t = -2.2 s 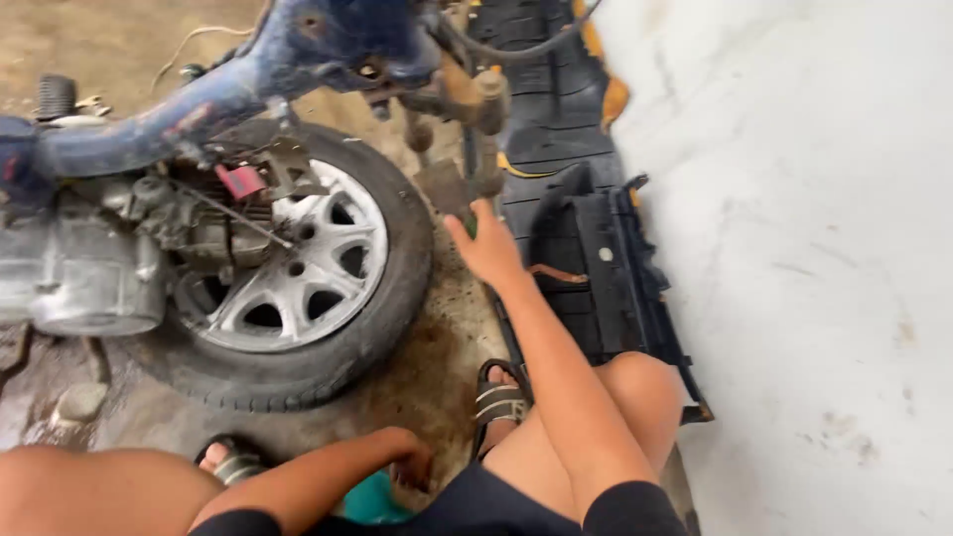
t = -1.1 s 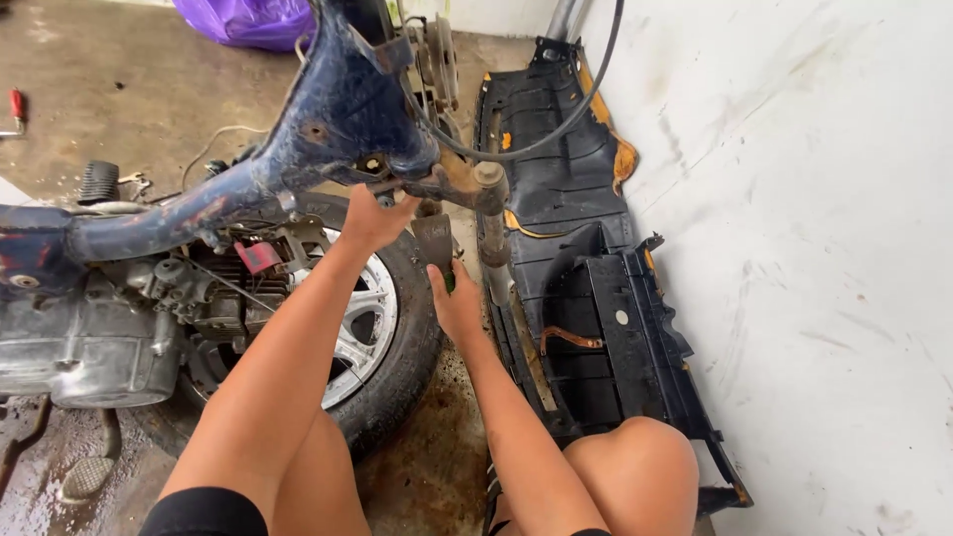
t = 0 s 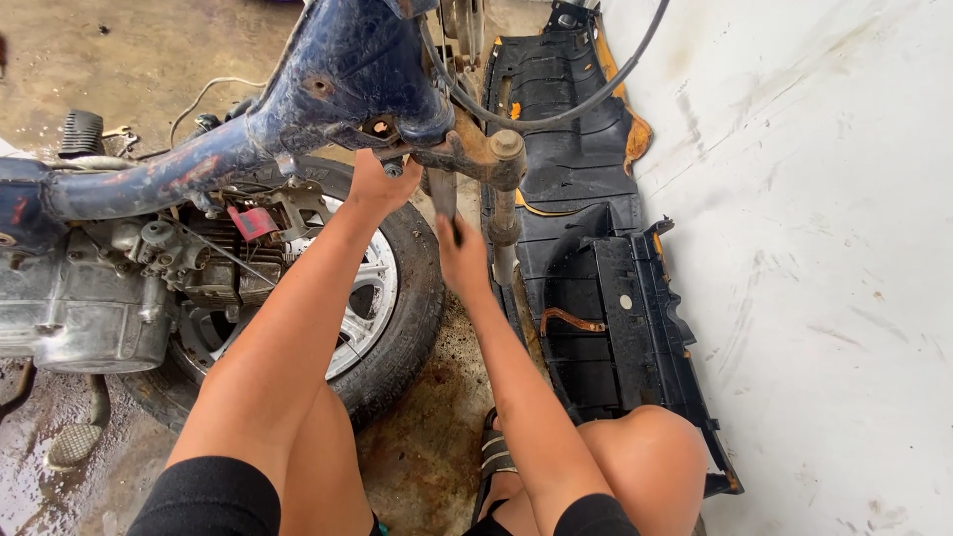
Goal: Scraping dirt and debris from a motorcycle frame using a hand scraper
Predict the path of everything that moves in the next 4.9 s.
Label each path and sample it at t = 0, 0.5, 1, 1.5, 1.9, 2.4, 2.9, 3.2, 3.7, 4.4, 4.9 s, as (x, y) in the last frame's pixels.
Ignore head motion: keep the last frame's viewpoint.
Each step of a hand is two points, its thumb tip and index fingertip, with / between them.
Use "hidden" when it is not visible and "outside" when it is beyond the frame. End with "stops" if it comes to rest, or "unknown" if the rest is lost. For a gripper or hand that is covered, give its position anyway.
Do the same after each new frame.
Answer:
metal hand scraper with green handle: (450, 217) (458, 240) (455, 233) (447, 231) (453, 230) (453, 236) (455, 223) (455, 228) stops
right hand: (435, 217)/(450, 216) (451, 239)/(469, 234) (446, 236)/(453, 211) (440, 232)/(449, 211) (449, 227)/(456, 212) (446, 236)/(449, 214) (450, 225)/(450, 206) (449, 227)/(450, 207) stops

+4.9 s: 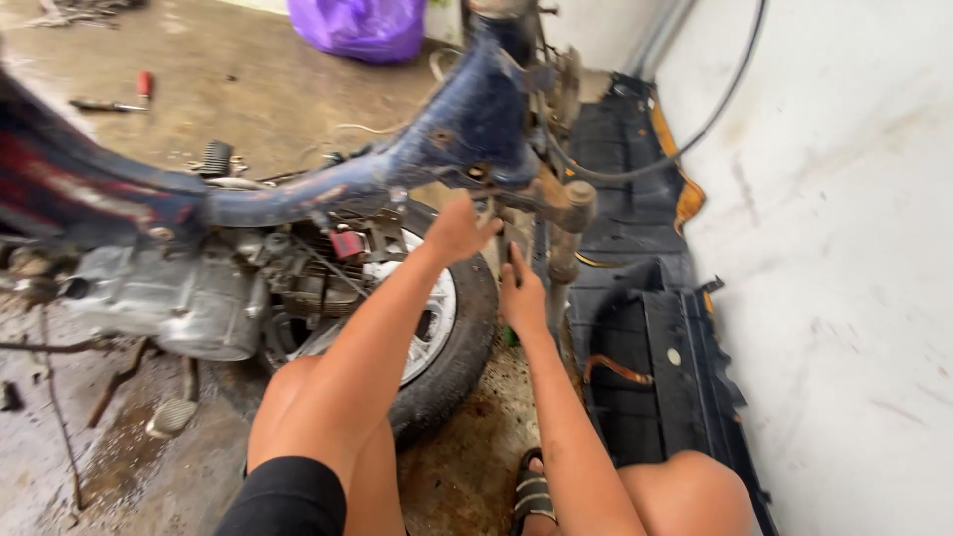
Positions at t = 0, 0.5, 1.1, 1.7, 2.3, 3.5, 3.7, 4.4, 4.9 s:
left hand: (496, 220)/(475, 204) (490, 232)/(476, 200) (482, 231)/(471, 201) (482, 228)/(470, 202) (486, 230)/(474, 205) (486, 205)/(473, 214) stops

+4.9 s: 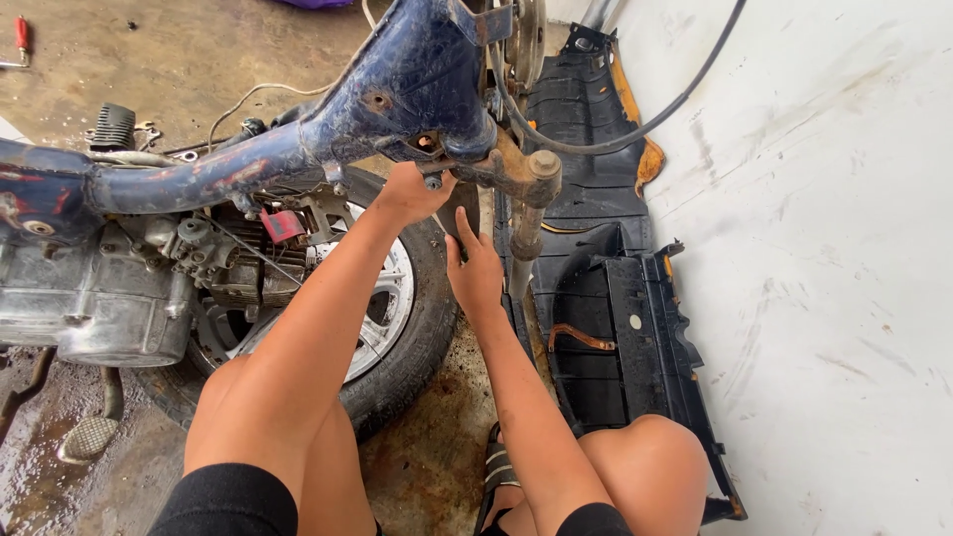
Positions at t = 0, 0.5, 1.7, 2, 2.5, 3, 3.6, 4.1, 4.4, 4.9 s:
metal hand scraper with green handle: (462, 238) (458, 237) (470, 235) (470, 236) (477, 231) (481, 231) (455, 263) (476, 241) stops
right hand: (452, 240)/(461, 210) (446, 239)/(459, 210) (460, 238)/(470, 208) (460, 240)/(471, 209) (467, 228)/(475, 201) (469, 232)/(479, 208) (447, 256)/(451, 238) (471, 234)/(477, 217) (483, 228)/(482, 210) (480, 232)/(481, 214)

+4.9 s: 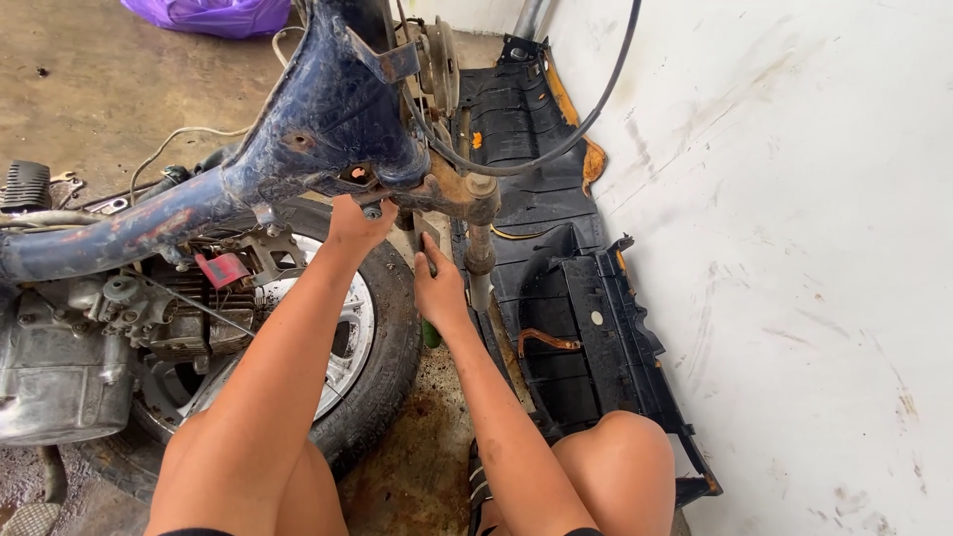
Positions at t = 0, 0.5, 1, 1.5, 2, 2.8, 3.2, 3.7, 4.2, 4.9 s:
metal hand scraper with green handle: (429, 261) (434, 255) (429, 258) (428, 251) (419, 265) (440, 253) (407, 301) (419, 262) (423, 258) (429, 261)
left hand: (390, 205)/(378, 205) (387, 212)/(376, 204) (370, 211)/(358, 199) (373, 198)/(366, 192) (382, 196)/(380, 194) (388, 209)/(386, 218) (386, 207)/(379, 218) (386, 202)/(376, 210) (375, 189)/(378, 195) (374, 196)/(380, 202)
right hand: (425, 257)/(426, 238) (422, 252)/(426, 231) (417, 255)/(422, 234) (415, 246)/(423, 228) (411, 262)/(418, 241) (420, 258)/(427, 236) (395, 299)/(400, 281) (411, 254)/(419, 239) (420, 250)/(421, 228) (425, 256)/(426, 234)

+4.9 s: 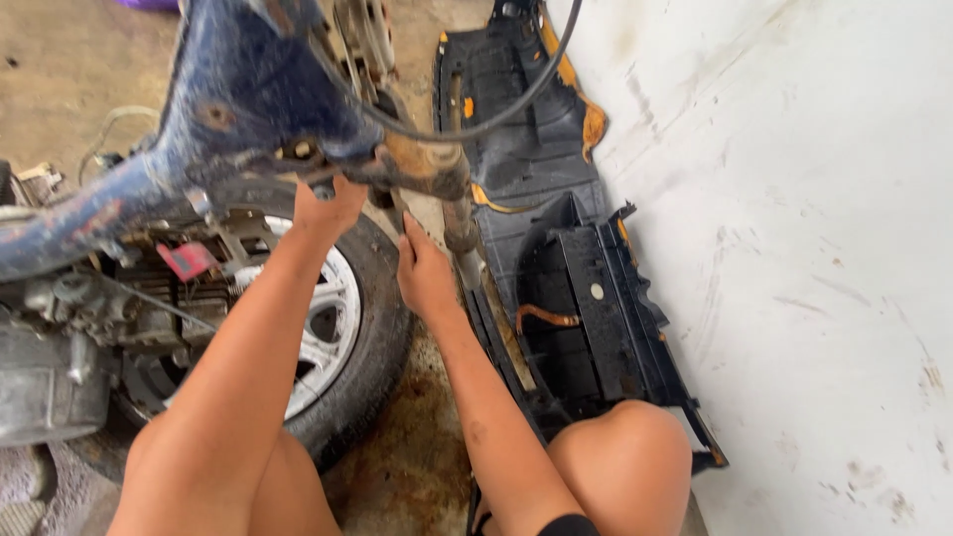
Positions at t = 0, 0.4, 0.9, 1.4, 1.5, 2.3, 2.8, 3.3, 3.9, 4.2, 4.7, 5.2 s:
metal hand scraper with green handle: (410, 241) (409, 242) (406, 248) (405, 232) (407, 237) (409, 242) (432, 282) (407, 240) (433, 302) (425, 260) (407, 240) (421, 260)
left hand: (348, 173)/(356, 179) (350, 172)/(358, 178) (342, 178)/(352, 184) (339, 184)/(351, 191) (340, 184)/(352, 191) (336, 181)/(345, 188) (366, 177)/(360, 195) (372, 200)/(353, 221) (359, 167)/(315, 171) (362, 190)/(350, 186) (352, 209)/(336, 194) (334, 212)/(319, 197)
right hand: (404, 235)/(406, 211) (401, 238)/(404, 214) (396, 247)/(405, 223) (394, 245)/(396, 217) (396, 246)/(397, 218) (402, 253)/(399, 227) (418, 293)/(426, 280) (408, 256)/(400, 228) (416, 306)/(419, 300) (419, 270)/(415, 246) (405, 254)/(396, 226) (413, 277)/(406, 258)

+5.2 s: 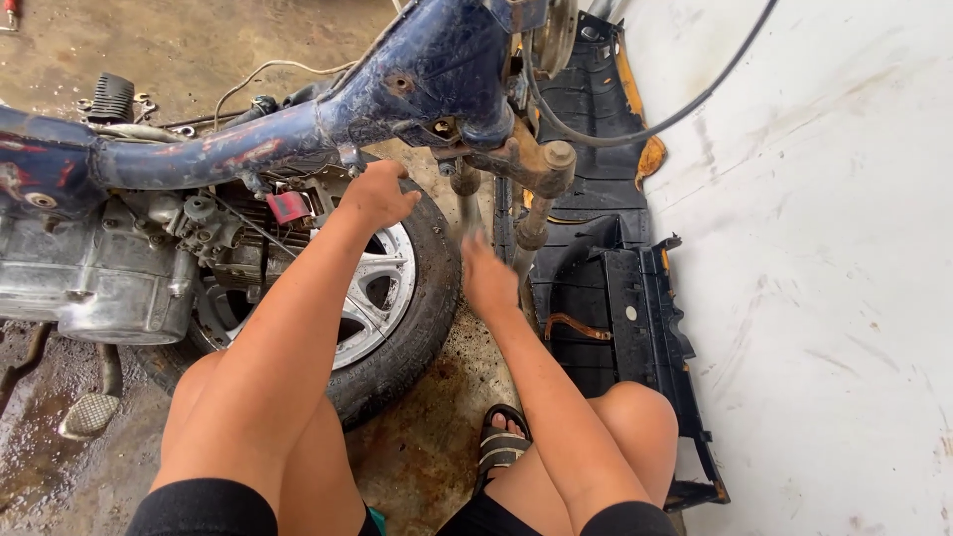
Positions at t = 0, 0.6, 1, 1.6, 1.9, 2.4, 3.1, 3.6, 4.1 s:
metal hand scraper with green handle: (476, 253) (472, 231) (480, 246) (474, 231) (475, 266) (469, 238) stops
left hand: (415, 193)/(401, 177) (405, 196)/(393, 180) (401, 205)/(388, 187) (404, 203)/(390, 187) (407, 203)/(391, 188) (399, 208)/(384, 191) (403, 214)/(389, 198) (423, 204)/(410, 190) (449, 207)/(441, 202)
right hand: (466, 267)/(463, 248) (469, 242)/(465, 216) (474, 259)/(471, 243) (470, 243)/(467, 217) (466, 264)/(466, 252) (462, 247)/(461, 221) (460, 247)/(459, 224) (458, 242)/(492, 223) (457, 233)/(481, 231)

